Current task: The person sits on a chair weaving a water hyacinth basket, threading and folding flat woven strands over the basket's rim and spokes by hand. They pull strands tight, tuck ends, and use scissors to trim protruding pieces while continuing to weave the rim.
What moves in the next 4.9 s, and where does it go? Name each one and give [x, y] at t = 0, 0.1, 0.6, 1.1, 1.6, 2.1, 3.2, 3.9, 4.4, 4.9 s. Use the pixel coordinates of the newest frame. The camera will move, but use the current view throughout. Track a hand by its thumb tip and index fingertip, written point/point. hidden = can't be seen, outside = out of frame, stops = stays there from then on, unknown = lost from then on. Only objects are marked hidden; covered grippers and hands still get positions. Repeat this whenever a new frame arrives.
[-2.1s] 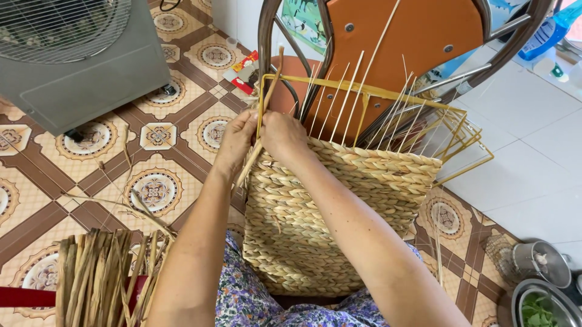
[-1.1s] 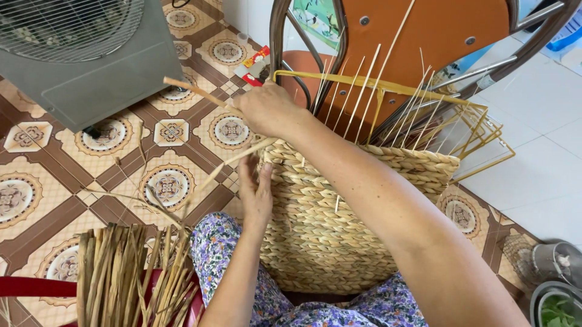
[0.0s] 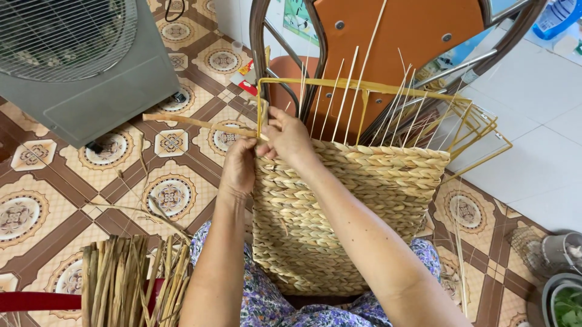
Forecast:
woven water hyacinth basket on yellow frame: [341, 191] [339, 191] [339, 189] [341, 187] [339, 185] [340, 184] [339, 186] [338, 190] [328, 188] [330, 187]
short water hyacinth strand: [200, 123] [200, 118] [278, 151] [281, 116] [309, 121] [295, 129] [309, 129] [327, 146] stops
long tapered water hyacinth strand: [264, 109] [270, 105] [287, 112] [267, 226] [271, 224] [288, 216] [320, 162] [351, 161] stops
left hand: [251, 138]/[257, 138] [252, 128]/[265, 137] [255, 138]/[251, 129] [260, 131]/[259, 128] [260, 129]/[261, 120] [263, 118]/[265, 115] [280, 129]/[284, 126] [248, 133]/[258, 130] [245, 131]/[252, 127] [241, 130]/[248, 128]
right hand: [265, 129]/[272, 108] [265, 122]/[265, 106] [300, 167]/[292, 159] [299, 175]/[287, 170] [261, 137]/[263, 134] [302, 145]/[298, 125] [310, 137]/[317, 130] [455, 196]/[454, 191] [392, 212]/[385, 205] [394, 204]/[386, 200]

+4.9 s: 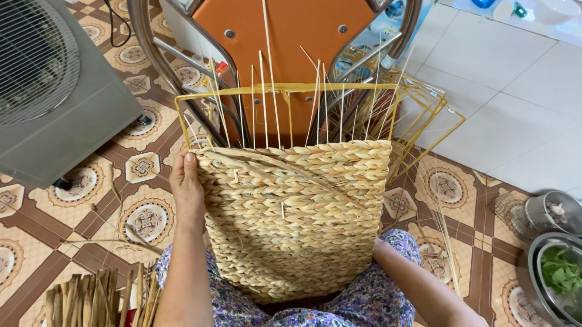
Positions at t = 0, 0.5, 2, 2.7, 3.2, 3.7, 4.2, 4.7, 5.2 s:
black-handled scissors: hidden hidden [393, 210] [384, 210] [362, 219] [325, 244] [334, 224] [336, 218] [330, 212]
thin pale spoke stick: [268, 38] [268, 38] [291, 92] [275, 89] stops
left hand: [189, 154]/[199, 150] [188, 152]/[185, 144] [277, 116]/[270, 119] [273, 109]/[268, 113] [278, 173]/[267, 180] [279, 207]/[272, 208] [281, 208]/[275, 210] stops
right hand: [371, 198]/[364, 194] [377, 204]/[369, 203] [374, 217]/[391, 198] [365, 220]/[383, 199] [349, 230]/[363, 203] [323, 261]/[318, 236] [336, 240]/[325, 217] [337, 226]/[322, 211] [332, 227]/[320, 207]

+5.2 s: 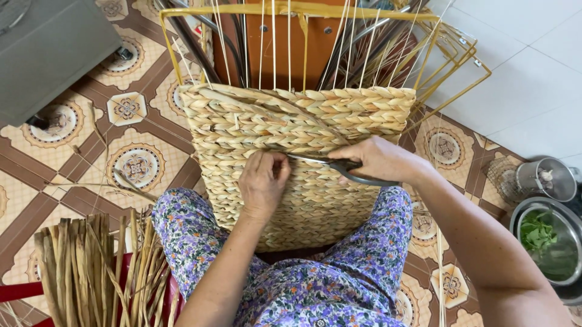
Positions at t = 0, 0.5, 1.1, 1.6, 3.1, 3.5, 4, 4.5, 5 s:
black-handled scissors: [338, 165] [363, 120] [351, 53] [345, 49] [459, 110] hidden hidden hidden hidden
thin pale spoke stick: [287, 14] [287, 14] outside outside outside [255, 70] [238, 78] [238, 82] [267, 88]
left hand: [283, 159]/[278, 162] [268, 92]/[270, 80] outside outside [264, 50]/[270, 50] [264, 126]/[266, 118] [254, 135]/[256, 129] [253, 138]/[254, 132] [266, 137]/[268, 130]
right hand: [339, 180]/[327, 160] [355, 157]/[351, 118] [340, 82]/[353, 40] [346, 76]/[344, 37] [438, 107]/[456, 92] [369, 150]/[362, 145] [366, 148]/[363, 142] [372, 151]/[372, 145] [356, 113]/[350, 97]

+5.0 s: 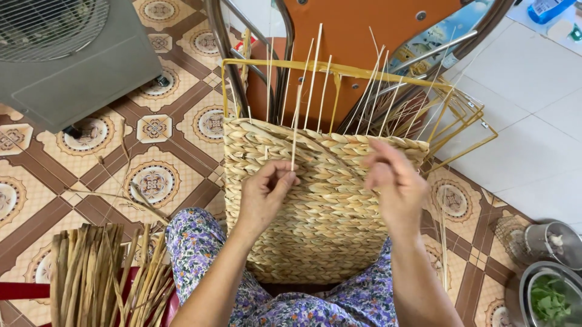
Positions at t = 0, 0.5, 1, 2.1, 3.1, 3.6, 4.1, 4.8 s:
woven water hyacinth basket on yellow frame: [318, 177] [310, 176] [314, 180] [320, 175] [315, 181] [316, 174] [313, 166] [318, 172]
thin pale spoke stick: [296, 129] [321, 75] [252, 93] [248, 89] [259, 89] [247, 100] stops
short water hyacinth strand: [268, 136] [268, 136] [268, 136] [272, 92] [287, 120] stops
long tapered water hyacinth strand: [327, 153] [327, 153] [327, 153] hidden [291, 179] stops
left hand: [290, 174]/[292, 167] [256, 135]/[258, 120] [248, 115]/[244, 95] [260, 110]/[264, 110] [262, 122]/[256, 102] [233, 115]/[233, 99] [132, 242]/[124, 248] [138, 191]/[143, 193]
right hand: [377, 162]/[372, 147] [318, 82]/[313, 80] [250, 99]/[251, 99] [273, 114]/[273, 114] [293, 152]/[301, 151] [307, 144]/[306, 124] [307, 146]/[307, 119] [309, 148]/[311, 124]

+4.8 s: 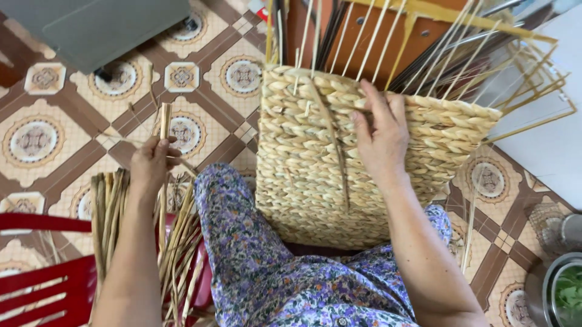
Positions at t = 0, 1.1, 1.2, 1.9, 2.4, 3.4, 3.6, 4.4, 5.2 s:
thin pale spoke stick: [304, 41] [315, 29] [316, 28] [307, 45] [317, 33] [316, 22] stops
long tapered water hyacinth strand: [335, 141] [335, 141] [335, 141] [335, 141] [339, 82] [423, 53] [423, 113] [374, 82] [359, 53]
extra-long water hyacinth strand: [164, 173] outside outside [499, 115] [495, 123] [456, 150] [350, 117] [378, 159] [432, 121]
left hand: [169, 143]/[173, 145] [309, 77]/[307, 66] [310, 76]/[308, 67] [312, 84]/[308, 81] [321, 71]/[325, 67] [319, 73]/[320, 77] [324, 64]/[322, 69] [331, 73]/[326, 62] [340, 71]/[329, 66]

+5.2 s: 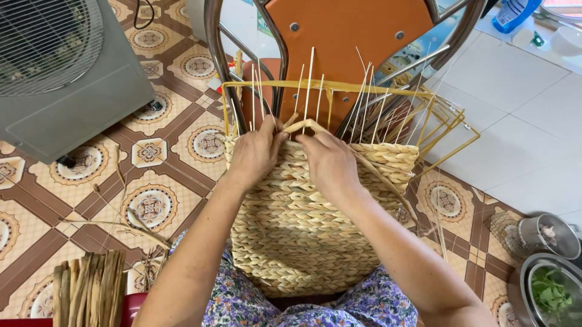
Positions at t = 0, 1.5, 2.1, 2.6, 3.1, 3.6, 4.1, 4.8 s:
long tapered water hyacinth strand: [293, 120] [319, 191] [349, 101] [329, 144] [355, 154] [316, 160] [338, 201] [339, 204]
extra-long water hyacinth strand: [364, 162] [378, 183] [315, 162] [352, 199] [311, 158] [411, 109] [445, 117] [338, 151]
left hand: [285, 132]/[276, 130] [290, 132]/[290, 130] [294, 134]/[293, 138] [307, 136]/[308, 138] [299, 142]/[301, 128] [305, 139]/[300, 139] [308, 138]/[305, 139] [312, 125]/[313, 128]
right hand: [304, 147]/[302, 140] [303, 173]/[307, 163] [309, 132]/[307, 131] [335, 151]/[348, 151] [310, 166]/[314, 150] [323, 148]/[321, 143] [326, 146]/[321, 138] [345, 157]/[354, 158]

